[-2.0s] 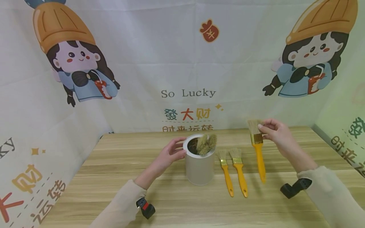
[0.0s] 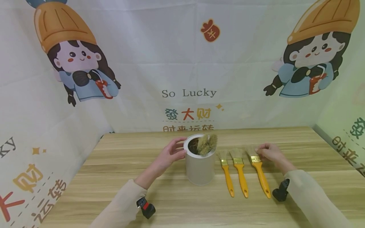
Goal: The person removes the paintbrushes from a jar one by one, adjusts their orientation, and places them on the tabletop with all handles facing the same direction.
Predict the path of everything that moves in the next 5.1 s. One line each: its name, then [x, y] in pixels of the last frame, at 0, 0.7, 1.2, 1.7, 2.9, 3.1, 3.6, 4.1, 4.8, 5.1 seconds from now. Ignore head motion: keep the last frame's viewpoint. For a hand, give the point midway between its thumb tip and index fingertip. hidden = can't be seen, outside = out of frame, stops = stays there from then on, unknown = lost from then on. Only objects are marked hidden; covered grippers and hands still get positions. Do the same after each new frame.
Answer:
right hand: [247, 148] [247, 150] [249, 143] [241, 137] [220, 139] [217, 139] [211, 137] [207, 135] [207, 139] [207, 140]

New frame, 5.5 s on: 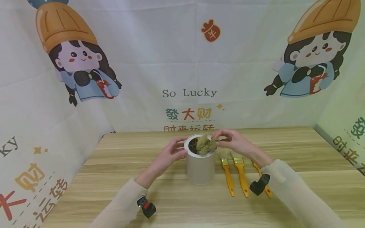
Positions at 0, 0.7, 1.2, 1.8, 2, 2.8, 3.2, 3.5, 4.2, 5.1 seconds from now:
wide yellow-handled paintbrush: [213, 144] [212, 143] [213, 140] [214, 139] [215, 137] [223, 127] [229, 124] [233, 125] [245, 131] [259, 144]
right hand: [208, 140] [208, 136] [211, 132] [214, 124] [216, 120] [230, 109] [238, 104] [242, 104] [247, 108] [249, 117]

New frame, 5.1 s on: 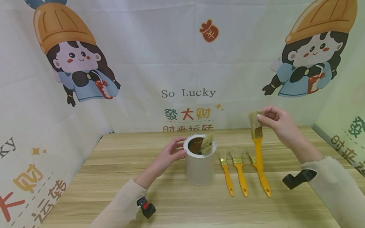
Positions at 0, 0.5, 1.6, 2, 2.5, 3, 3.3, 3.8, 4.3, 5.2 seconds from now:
wide yellow-handled paintbrush: [258, 143] [263, 151] [273, 164] [277, 166] [280, 167] [279, 167] [279, 166] [278, 167] stops
right hand: [248, 116] [249, 124] [256, 137] [259, 139] [262, 143] [260, 143] [260, 143] [260, 145] [261, 147] [252, 137]

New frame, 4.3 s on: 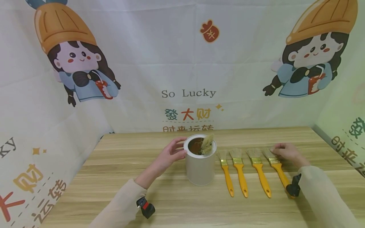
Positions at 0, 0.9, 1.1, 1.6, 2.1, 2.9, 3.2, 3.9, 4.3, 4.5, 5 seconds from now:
right hand: [261, 148] [252, 138] [249, 138] [244, 139] [237, 140] [225, 144] [221, 144] [214, 139] [209, 136] [206, 135] [203, 138]

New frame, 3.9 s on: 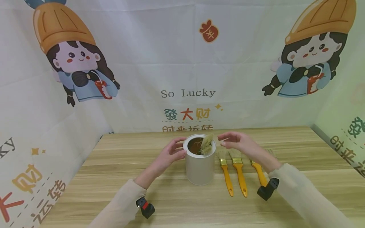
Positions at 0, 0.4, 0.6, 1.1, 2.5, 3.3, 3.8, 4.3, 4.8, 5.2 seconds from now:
large yellow-handled paintbrush: [206, 142] [206, 142] [206, 142] [207, 141] [205, 139] [208, 137] [215, 130] [223, 122] [235, 119] [246, 120]
right hand: [213, 139] [209, 136] [206, 135] [203, 138] [204, 132] [212, 123] [222, 114] [232, 107] [244, 104] [251, 105]

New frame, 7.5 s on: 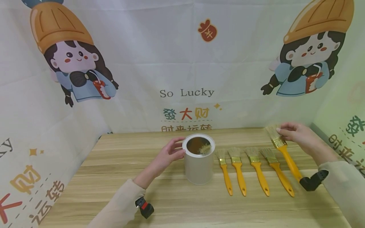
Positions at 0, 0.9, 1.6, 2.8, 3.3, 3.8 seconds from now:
large yellow-handled paintbrush: [285, 151] [292, 161] [294, 166] stops
right hand: [266, 128] [272, 139] [275, 144] [278, 143] [262, 136] [242, 138]

